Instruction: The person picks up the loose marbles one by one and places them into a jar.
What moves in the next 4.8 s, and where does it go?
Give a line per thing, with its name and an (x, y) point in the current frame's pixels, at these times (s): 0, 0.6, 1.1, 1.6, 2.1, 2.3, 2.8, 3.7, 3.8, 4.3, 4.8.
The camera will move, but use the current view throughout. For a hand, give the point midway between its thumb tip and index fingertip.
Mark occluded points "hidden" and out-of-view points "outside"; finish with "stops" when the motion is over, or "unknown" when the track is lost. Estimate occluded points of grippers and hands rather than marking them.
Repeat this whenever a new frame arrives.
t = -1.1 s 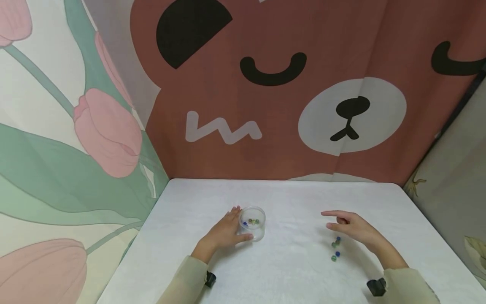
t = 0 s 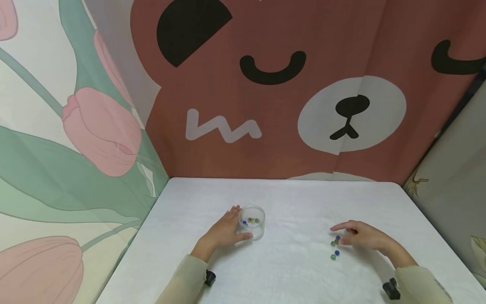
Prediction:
blue glass marble: (337, 238) (337, 238) (337, 238) (340, 238) (340, 235) (341, 233) (337, 229) (327, 223) (325, 222) (316, 221) (308, 219)
right hand: (338, 236) (337, 240) (338, 242) (340, 241) (341, 237) (342, 235) (339, 230) (328, 225) (325, 225) (317, 222) (310, 220)

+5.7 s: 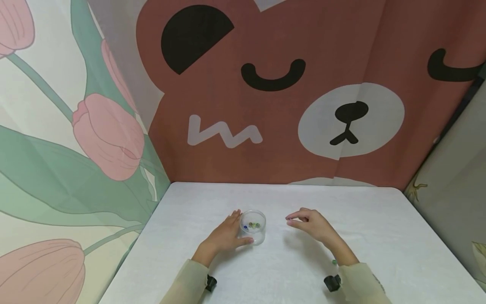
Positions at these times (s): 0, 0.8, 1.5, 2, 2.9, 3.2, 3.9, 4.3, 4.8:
blue glass marble: (288, 220) (268, 218) (258, 219) (256, 219) hidden hidden (251, 230) stops
right hand: (289, 222) (268, 219) (259, 220) (256, 220) (256, 217) (257, 218) (270, 217) (280, 216) (293, 219)

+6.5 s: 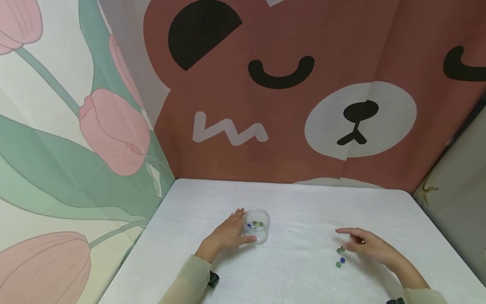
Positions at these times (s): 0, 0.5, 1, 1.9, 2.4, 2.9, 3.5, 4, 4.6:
brownish green glass marble: (342, 248) (342, 248) (342, 248) (343, 249) (342, 244) (341, 239) (337, 234) (331, 230) (322, 226)
right hand: (342, 239) (343, 247) (344, 249) (344, 249) (345, 246) (343, 240) (339, 236) (332, 232) (323, 228)

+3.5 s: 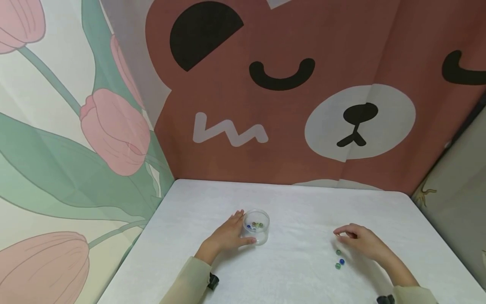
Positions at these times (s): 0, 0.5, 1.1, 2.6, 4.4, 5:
brownish green glass marble: (336, 235) (331, 231) (322, 227) (305, 222) (287, 219) (278, 217)
right hand: (338, 237) (331, 233) (323, 229) (306, 223) (288, 221) (279, 218)

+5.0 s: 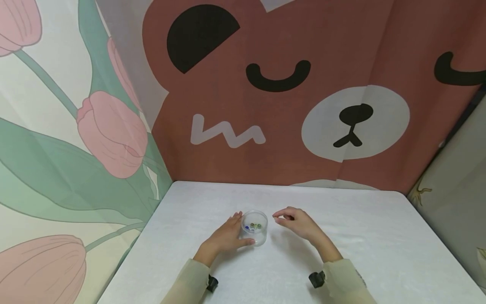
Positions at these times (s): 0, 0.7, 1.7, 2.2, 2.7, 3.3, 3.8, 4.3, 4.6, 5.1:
brownish green glass marble: (276, 218) (265, 217) (257, 219) (259, 220) (260, 223) (261, 227) stops
right hand: (277, 219) (266, 218) (258, 220) (259, 221) (259, 218) (265, 217) (276, 215) (287, 216) (296, 217) (310, 218)

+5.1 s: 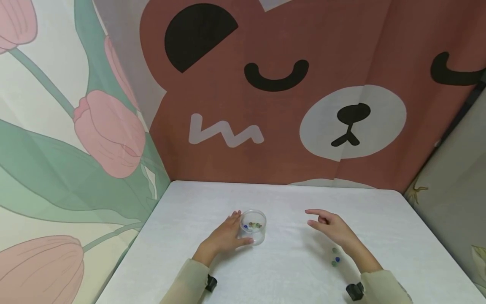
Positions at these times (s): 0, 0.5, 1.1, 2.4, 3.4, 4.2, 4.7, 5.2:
green glass marble: (334, 250) (334, 250) (334, 250) (333, 250) (328, 240) (317, 234) (307, 229) (300, 227)
right hand: (308, 216) (324, 225) (332, 239) (335, 249) (329, 242) (318, 235) (308, 230) (302, 227)

